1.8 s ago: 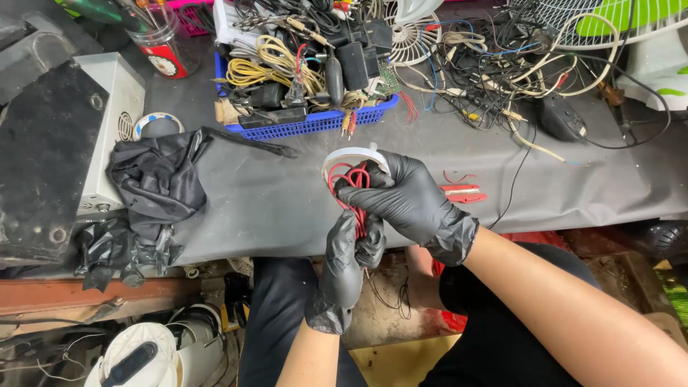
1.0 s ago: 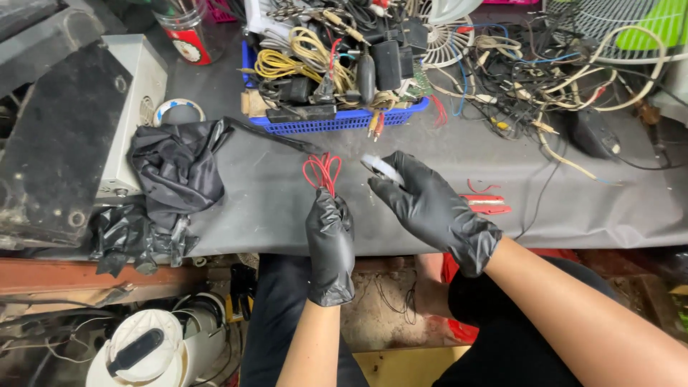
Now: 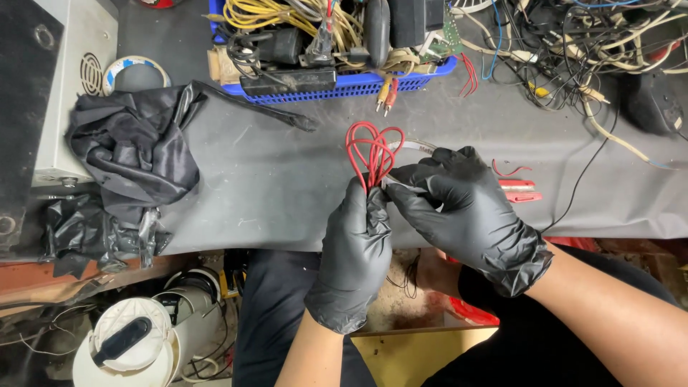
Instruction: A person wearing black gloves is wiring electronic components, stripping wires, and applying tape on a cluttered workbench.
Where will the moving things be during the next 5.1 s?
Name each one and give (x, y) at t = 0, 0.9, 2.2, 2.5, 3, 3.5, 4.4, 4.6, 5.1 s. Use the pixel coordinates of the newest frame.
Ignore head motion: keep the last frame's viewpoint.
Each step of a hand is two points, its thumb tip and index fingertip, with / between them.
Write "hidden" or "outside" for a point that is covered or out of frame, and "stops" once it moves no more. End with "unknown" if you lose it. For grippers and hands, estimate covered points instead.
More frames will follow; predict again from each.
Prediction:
red wire: (374, 157) (377, 167) (386, 172) (365, 176) (347, 179) (387, 192) (437, 236) (442, 242) (483, 263)
thin white tape roll: (410, 163) (415, 181) (438, 204) (419, 211) (426, 210) (439, 176) (402, 229) (402, 242) (440, 238)
left hand: (379, 198)/(376, 178) (382, 212)/(380, 190) (389, 215)/(403, 228) (354, 202)/(348, 242) (362, 215)/(364, 240) (375, 220)/(373, 261) (418, 262)/(395, 302) (420, 272)/(391, 303) (456, 225)/(471, 179)
right hand: (392, 176)/(397, 191) (390, 191)/(400, 204) (438, 207)/(442, 231) (443, 226)/(458, 242) (442, 220)/(477, 244) (446, 214)/(464, 223) (447, 247)/(428, 248) (445, 270)/(419, 256) (444, 246)/(414, 250)

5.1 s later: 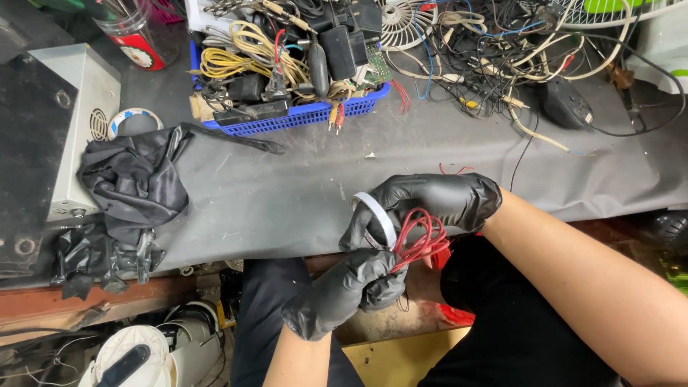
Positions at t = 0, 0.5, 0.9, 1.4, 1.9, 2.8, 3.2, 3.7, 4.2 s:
red wire: (417, 240) (422, 226) (425, 231) (390, 209) (347, 183) (346, 195) (332, 192) (351, 190) (352, 189)
thin white tape roll: (374, 219) (382, 197) (380, 208) (363, 183) (377, 220) (384, 221) (375, 217) (387, 212) (386, 217)
left hand: (388, 209)/(403, 175) (421, 246)/(423, 240) (424, 247)/(419, 257) (381, 218)/(378, 223) (348, 222)/(361, 219) (368, 227)/(380, 247) (331, 233)/(356, 239) (349, 226)/(342, 211) (345, 223)/(344, 222)
right hand: (375, 223)/(358, 233) (366, 213)/(387, 216) (375, 235)/(392, 233) (360, 228)/(365, 213) (400, 202)/(378, 209) (378, 204)/(370, 215) (375, 259)/(387, 253) (376, 242)/(403, 246) (380, 240)/(425, 238)

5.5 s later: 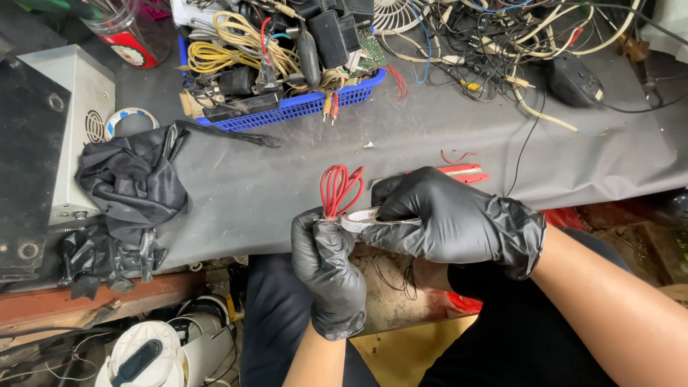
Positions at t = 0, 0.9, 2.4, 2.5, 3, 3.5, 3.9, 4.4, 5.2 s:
red wire: (339, 192) (372, 181) (368, 189) (355, 189) (314, 178) (304, 181) (273, 188) (267, 191) (273, 200)
thin white tape roll: (376, 219) (416, 191) (434, 174) (442, 160) (444, 122) (377, 173) (358, 184) (361, 192) (354, 178)
left hand: (324, 226)/(336, 222) (373, 209)/(370, 205) (360, 204)/(355, 206) (346, 204)/(352, 210) (314, 198)/(335, 204) (364, 198)/(336, 188) (329, 183)/(312, 174) (324, 196)/(314, 207) (327, 200)/(304, 187)
right hand: (362, 236)/(407, 246) (391, 176)/(431, 207) (413, 154)/(406, 169) (424, 132)/(416, 150) (431, 87)/(429, 113) (387, 185)/(375, 178) (372, 201)/(360, 196) (370, 203)/(356, 200) (362, 191)/(361, 199)

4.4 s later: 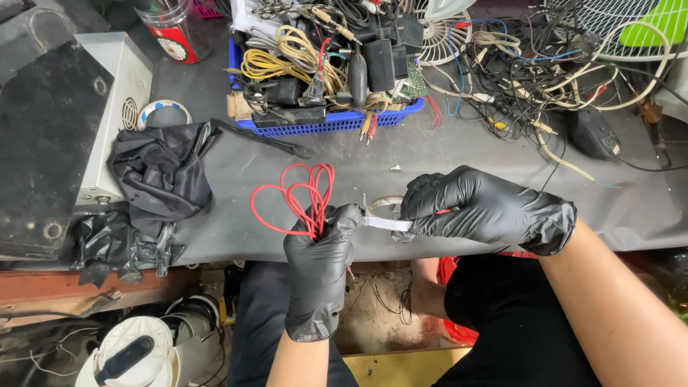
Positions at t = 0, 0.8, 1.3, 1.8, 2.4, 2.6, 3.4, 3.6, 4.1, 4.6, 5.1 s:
red wire: (302, 202) (305, 211) (264, 187) (252, 180) (236, 204) (244, 203) (245, 189) (247, 189) (255, 189) (268, 186) (410, 117)
thin white tape roll: (389, 214) (384, 199) (433, 148) (440, 144) stops
blue and white printed tape roll: (165, 116) (165, 116) (165, 116) (165, 116) (145, 105) (138, 100) (287, 134) (350, 167) (503, 114) (543, 80) (519, 110)
black cloth: (161, 172) (161, 172) (161, 172) (161, 172) (161, 172) (150, 162) (172, 157) stops
left hand: (357, 214)/(345, 223) (358, 218)/(337, 202) (304, 187)/(305, 201) (251, 182)/(291, 199) (254, 203)/(281, 190) (252, 200)/(284, 197) (234, 195)/(285, 198) (240, 192)/(289, 198) (261, 197)/(295, 203) (283, 192)/(301, 195) (448, 136)/(428, 139)
right hand: (412, 229)/(398, 224) (400, 215)/(399, 223) (432, 167)/(426, 158) (307, 168)/(299, 163) (169, 114)/(182, 112) (146, 135)/(138, 103) (324, 164)/(312, 181) (372, 195)/(344, 190) (474, 142)/(501, 161) (497, 115)/(487, 129) (493, 129)/(487, 136)

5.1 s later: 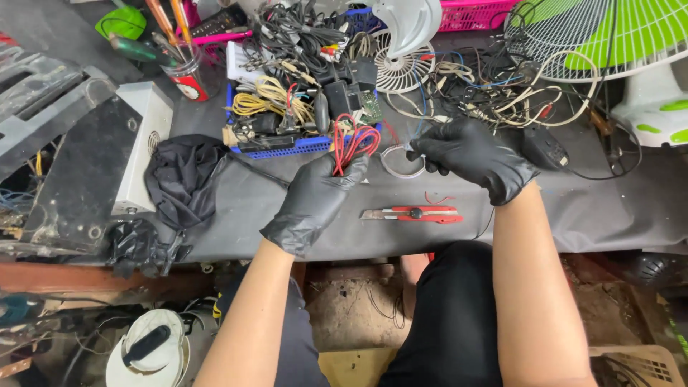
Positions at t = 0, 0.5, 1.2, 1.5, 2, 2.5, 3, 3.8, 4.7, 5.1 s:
red wire: (350, 143) (348, 157) (379, 160) (356, 191) (347, 168) (302, 166) stops
blue and white printed tape roll: (417, 138) (425, 137) (425, 137) (425, 137) (425, 137) (427, 144) (334, 144) (340, 158) (330, 141) (334, 146)
left hand: (374, 157)/(366, 159) (378, 160)/(369, 183) (360, 170)/(353, 168) (276, 152)/(280, 153) (280, 154)/(280, 160) (319, 170)/(315, 169) (353, 169)/(339, 138) (341, 185)/(341, 171) (362, 175)/(342, 146) (355, 179)/(331, 145)
right hand: (415, 151)/(414, 156) (371, 177)/(367, 140) (376, 123)/(383, 109) (378, 161)/(375, 146) (429, 142)/(422, 133) (433, 166)/(432, 157) (373, 189)/(371, 192) (357, 195)/(364, 189) (363, 188)/(376, 189) (378, 180)/(378, 190)

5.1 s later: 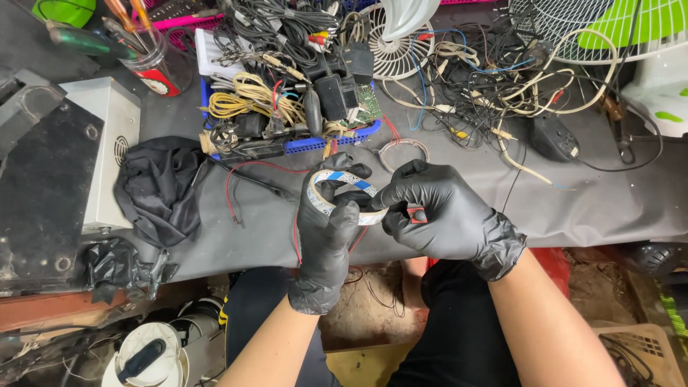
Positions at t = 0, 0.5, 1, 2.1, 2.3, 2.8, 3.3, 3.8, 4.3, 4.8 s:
blue and white printed tape roll: (347, 197) (350, 206) (351, 203) (348, 220) (351, 217) (347, 220) (343, 220) (328, 232) (348, 202) (358, 206)
left hand: (361, 199)/(330, 158) (373, 214)/(331, 170) (375, 210)/(334, 171) (348, 212)/(326, 202) (319, 197)/(319, 208) (314, 189)/(309, 225) (309, 188)/(306, 222) (288, 206)/(293, 229) (315, 209)/(320, 206) (356, 229)/(350, 205)
right hand: (390, 206)/(392, 219) (394, 217)/(387, 226) (396, 215)/(387, 218) (389, 232)/(404, 246) (375, 224)/(370, 202) (376, 222)/(367, 219) (364, 230)/(359, 217) (368, 212)/(368, 210) (384, 211)/(369, 207) (382, 195)/(387, 191)

